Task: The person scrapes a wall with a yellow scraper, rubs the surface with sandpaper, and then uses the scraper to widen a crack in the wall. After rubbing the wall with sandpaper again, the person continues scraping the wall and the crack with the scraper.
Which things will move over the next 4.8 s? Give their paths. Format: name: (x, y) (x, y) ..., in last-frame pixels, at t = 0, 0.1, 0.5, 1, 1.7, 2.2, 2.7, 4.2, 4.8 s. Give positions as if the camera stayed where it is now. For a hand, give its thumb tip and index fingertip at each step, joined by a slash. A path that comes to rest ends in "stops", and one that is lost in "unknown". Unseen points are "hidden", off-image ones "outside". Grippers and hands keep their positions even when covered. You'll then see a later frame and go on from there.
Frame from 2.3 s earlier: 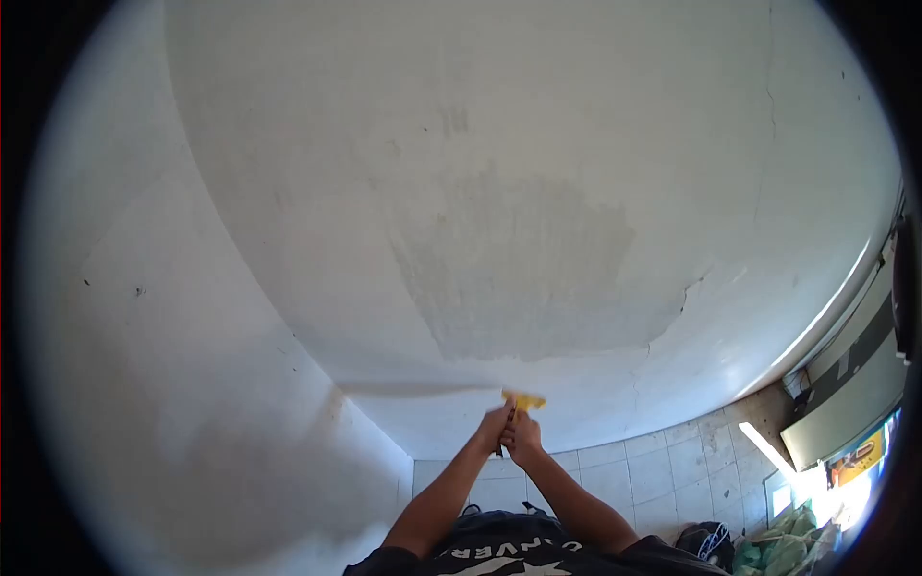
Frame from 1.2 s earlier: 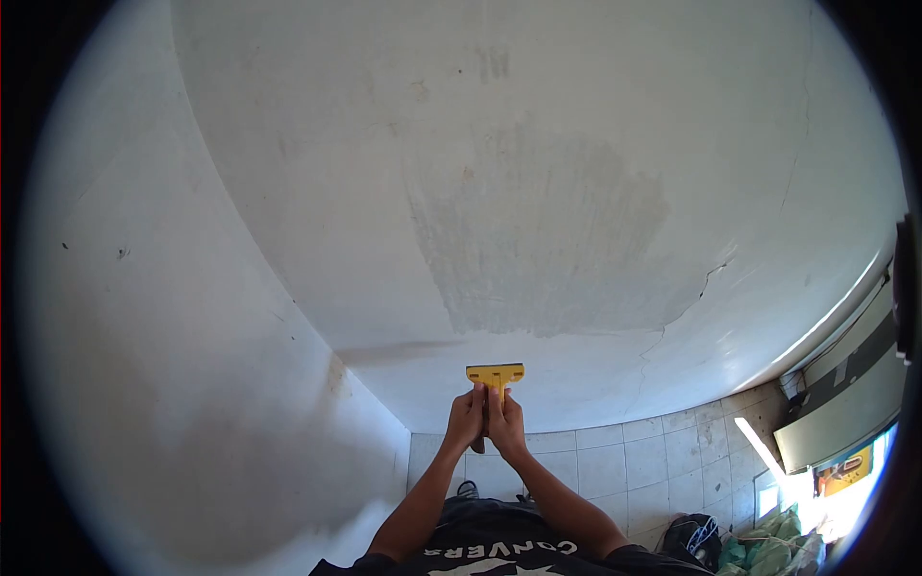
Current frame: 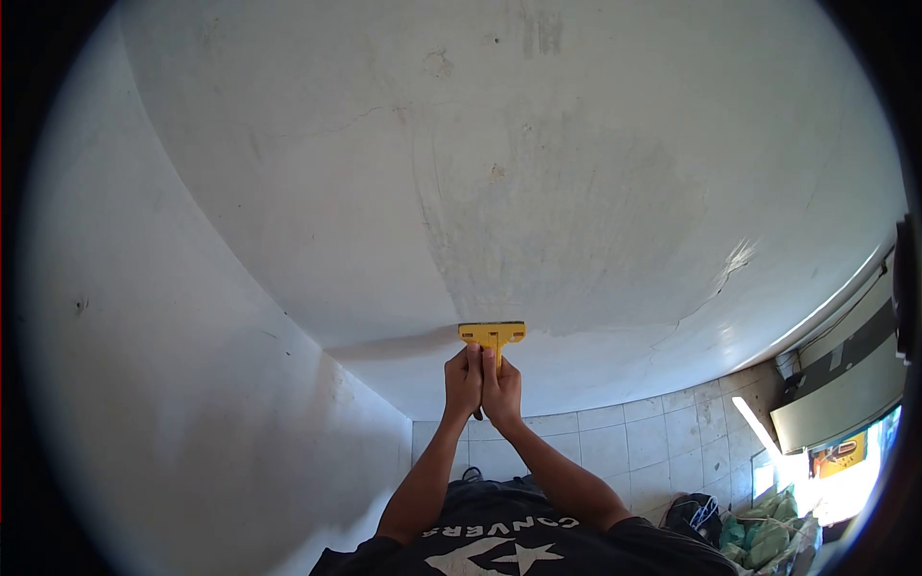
yellow scraper: (493, 343) (491, 333) (488, 321) (484, 302) (484, 310) (479, 281) (472, 234) (481, 193) (475, 248)
folded reddish-brown sandpaper: (478, 408) (477, 402) (473, 397) (467, 387) (466, 398) (459, 382) (447, 351) (446, 339) (444, 372)
left hand: (472, 342)/(487, 355) (471, 329)/(484, 344) (467, 327)/(481, 345) (461, 304)/(481, 326) (458, 308)/(478, 330) (448, 280)/(472, 304) (437, 241)/(469, 274) (435, 175)/(474, 240) (434, 234)/(474, 282)
right hand: (489, 349)/(477, 359) (488, 337)/(476, 349) (485, 336)/(469, 353) (478, 320)/(464, 329) (484, 318)/(463, 334) (477, 302)/(453, 312) (478, 273)/(446, 275) (486, 236)/(448, 255) (476, 285)/(442, 297)

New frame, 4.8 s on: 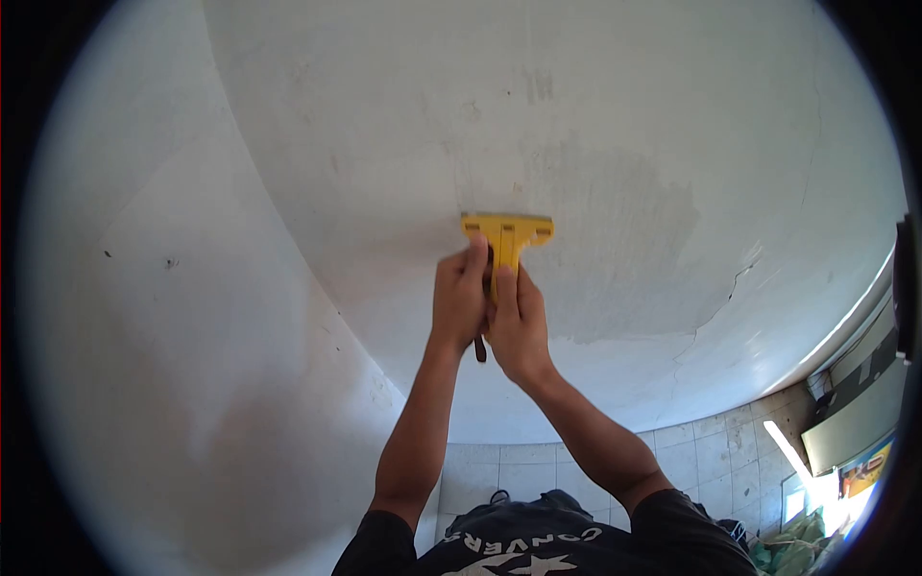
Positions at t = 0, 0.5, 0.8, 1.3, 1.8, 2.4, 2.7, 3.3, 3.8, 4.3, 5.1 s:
yellow scraper: (506, 246) (530, 221) (529, 212) (526, 195) (550, 463) (630, 480) (637, 530) (654, 518) (653, 484) (644, 478) (644, 421)
folded reddish-brown sandpaper: (480, 344) (500, 327) (505, 319) (501, 305) (506, 501) (577, 518) (612, 511) (638, 504) (656, 511) (578, 293) (470, 236)
left hand: (474, 235)/(505, 274) (500, 210)/(527, 255) (497, 210)/(530, 252) (491, 182)/(524, 231) (517, 461)/(522, 477) (577, 507)/(561, 501) (604, 508)/(605, 508) (638, 512)/(631, 509) (667, 516)/(658, 511) (574, 345)/(586, 297) (525, 250)/(499, 227)
right hand: (506, 274)/(480, 285) (532, 243)/(503, 255) (533, 240)/(504, 255) (530, 222)/(502, 242) (548, 463)/(543, 472) (636, 493)/(633, 492) (648, 535)/(644, 521) (663, 525)/(655, 529) (659, 500)/(655, 502) (650, 480)/(639, 497) (643, 426)/(634, 435)

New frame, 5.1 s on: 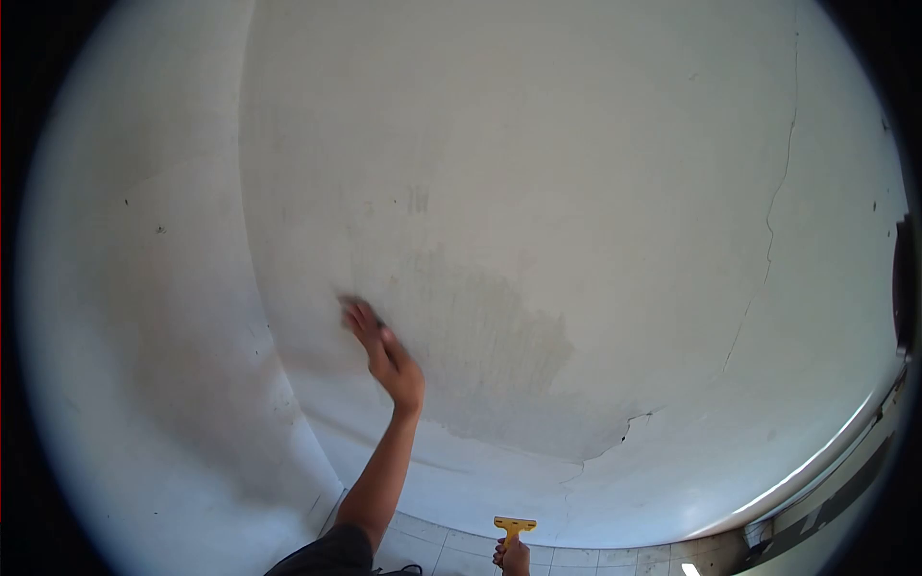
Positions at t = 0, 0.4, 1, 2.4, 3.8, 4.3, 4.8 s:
yellow scraper: (513, 531) (502, 508) (477, 520) (500, 453) (452, 415) (455, 426) (457, 414)
folded reddish-brown sandpaper: (366, 315) (378, 320) (451, 408) (439, 493) (422, 452) (427, 462) (427, 453)
left hand: (406, 342)/(392, 317) (427, 337)/(407, 308) (468, 420)/(450, 397) (431, 487)/(424, 481) (431, 406)/(436, 420) (436, 417)/(440, 429) (436, 405)/(439, 420)
right hand: (510, 535)/(498, 541) (505, 513)/(492, 526) (484, 524)/(484, 539) (496, 461)/(488, 467) (447, 418)/(436, 434) (451, 424)/(440, 440) (451, 412)/(440, 428)

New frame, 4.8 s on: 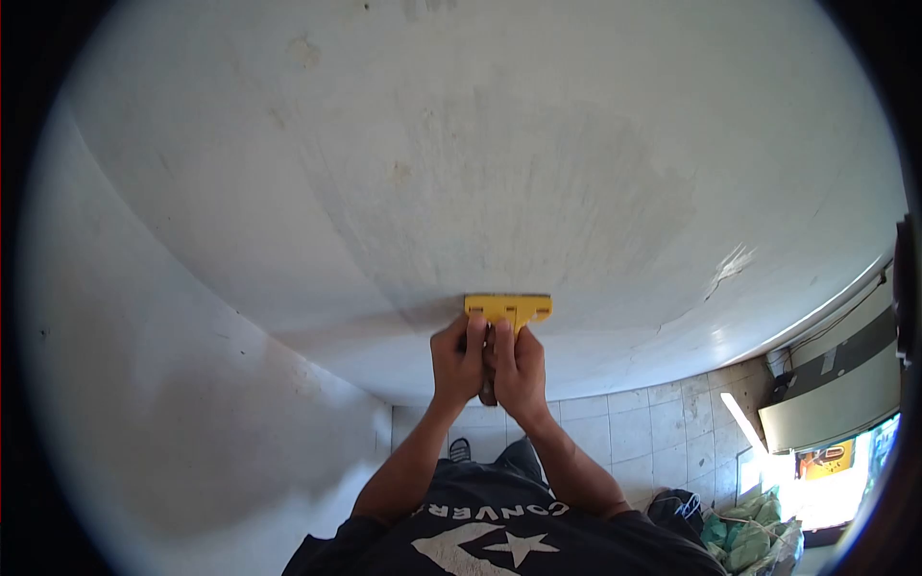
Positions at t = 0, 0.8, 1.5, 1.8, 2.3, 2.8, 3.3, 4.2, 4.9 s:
yellow scraper: (510, 320) (489, 323) (473, 328) (496, 334) stops
folded reddish-brown sandpaper: (488, 387) (479, 389) (458, 394) (480, 398) (476, 396) stops
left hand: (479, 318)/(486, 332) (458, 321)/(474, 336) (440, 327)/(460, 347) (467, 333)/(478, 352) (454, 331)/(473, 350) (463, 332)/(474, 348) (459, 325)/(467, 341) stops
right hand: (504, 323)/(493, 347) (484, 325)/(481, 348) (467, 336)/(468, 353) (483, 337)/(482, 357) (485, 335)/(479, 356) (485, 341)/(479, 359) (482, 334)/(472, 357) stops

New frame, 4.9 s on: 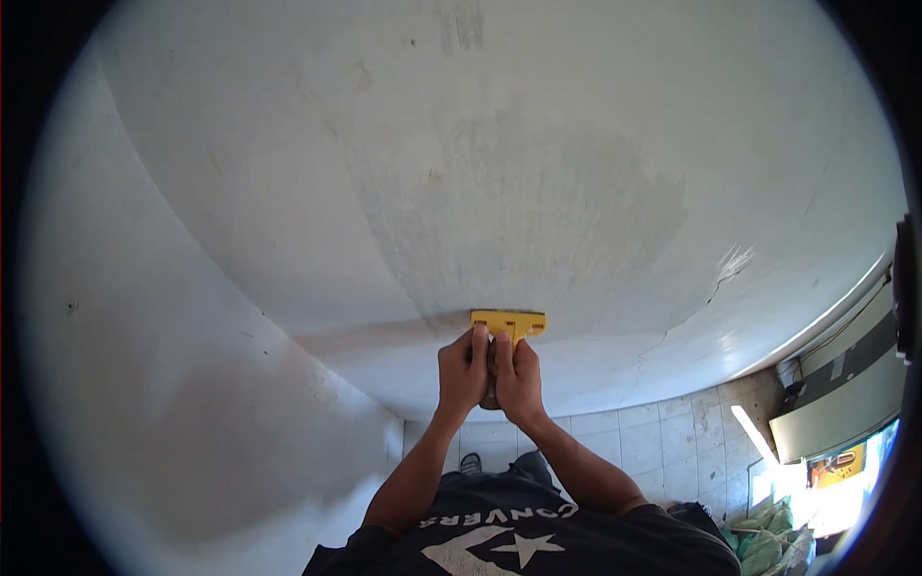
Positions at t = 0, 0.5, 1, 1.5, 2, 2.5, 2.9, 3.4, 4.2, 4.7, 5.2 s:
yellow scraper: (509, 334) (489, 339) (466, 327) (465, 330) (485, 335) (594, 395) (661, 317) (681, 284) (681, 301) (674, 305) (688, 286)
folded reddish-brown sandpaper: (490, 393) (477, 398) (457, 392) (454, 394) (474, 393) (569, 441) (642, 377) (669, 354) (674, 367) (668, 367) (680, 355)
left hand: (483, 327)/(488, 340) (463, 338)/(477, 356) (436, 334)/(447, 352) (435, 328)/(449, 346) (455, 332)/(471, 351) (575, 390)/(577, 396) (635, 312)/(638, 341) (657, 275)/(658, 311) (663, 292)/(664, 327) (657, 293)/(654, 327) (674, 274)/(668, 313)
right hand: (505, 333)/(495, 357) (484, 343)/(483, 364) (459, 330)/(456, 355) (459, 334)/(458, 357) (485, 341)/(479, 364) (599, 398)/(582, 411) (669, 327)/(651, 344) (689, 298)/(667, 322) (685, 307)/(667, 330) (677, 308)/(662, 333) (690, 297)/(675, 321)

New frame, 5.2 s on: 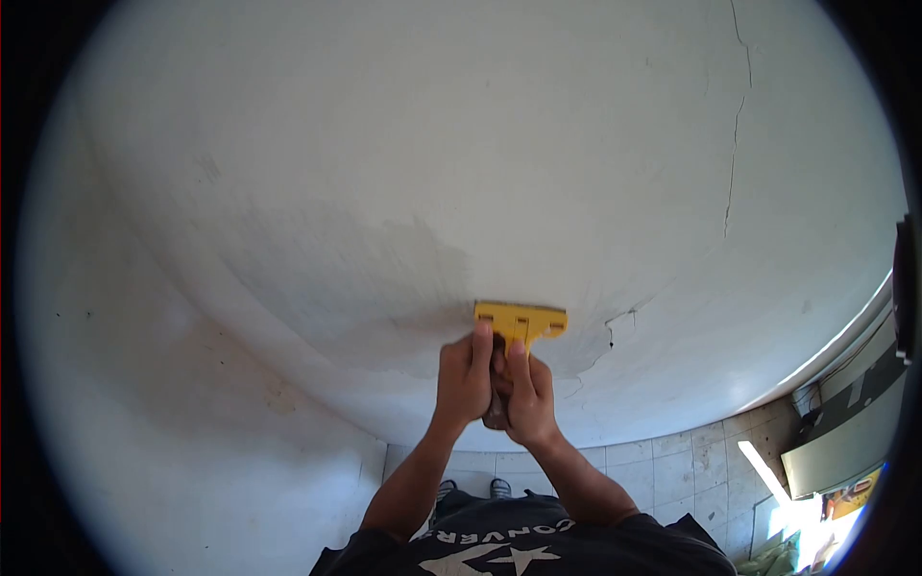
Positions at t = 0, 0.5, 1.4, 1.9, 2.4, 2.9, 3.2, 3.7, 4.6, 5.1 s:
yellow scraper: (519, 334) (516, 331) (514, 341) (515, 323) (514, 314) (503, 287) (496, 293) (518, 334) (529, 341) (529, 320)
folded reddish-brown sandpaper: (496, 410) (496, 411) (497, 415) (492, 406) (489, 404) (481, 385) (475, 389) (497, 413) (509, 417) (509, 404)
left hand: (479, 322)/(497, 363) (473, 324)/(496, 363) (478, 336)/(493, 371) (474, 320)/(493, 358) (465, 303)/(490, 349) (449, 279)/(481, 329) (446, 286)/(474, 335) (474, 313)/(496, 353) (489, 332)/(508, 369) (488, 315)/(507, 353)
right hand: (519, 347)/(500, 372) (517, 347)/(496, 374) (517, 352)/(497, 378) (517, 339)/(496, 366) (514, 327)/(490, 355) (505, 302)/(478, 334) (497, 310)/(474, 342) (517, 333)/(497, 359) (529, 351)/(510, 375) (532, 333)/(511, 362)

